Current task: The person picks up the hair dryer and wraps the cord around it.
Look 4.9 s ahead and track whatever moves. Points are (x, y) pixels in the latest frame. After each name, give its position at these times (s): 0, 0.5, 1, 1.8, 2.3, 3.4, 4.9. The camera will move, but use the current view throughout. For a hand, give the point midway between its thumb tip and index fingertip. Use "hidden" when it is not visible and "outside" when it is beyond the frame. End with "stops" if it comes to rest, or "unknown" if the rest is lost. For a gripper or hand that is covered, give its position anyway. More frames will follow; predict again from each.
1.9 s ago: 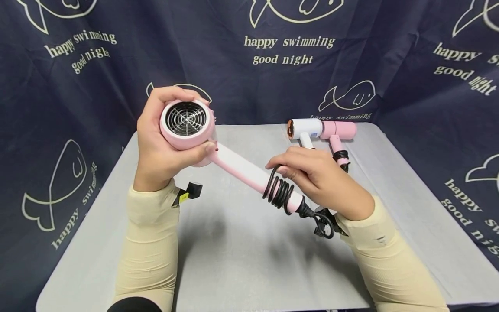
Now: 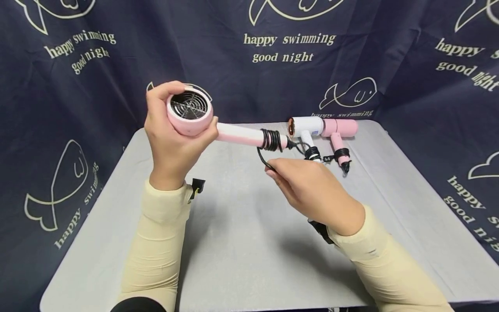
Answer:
light pink hair dryer with black cord: (226, 133) (240, 153) (234, 158) (221, 133) (224, 131) (244, 144) hidden
left hand: (202, 104) (225, 121) (214, 123) (187, 100) (192, 99) (225, 113) unknown
right hand: (274, 173) (292, 163) (294, 156) (274, 163) (264, 172) (285, 143) unknown

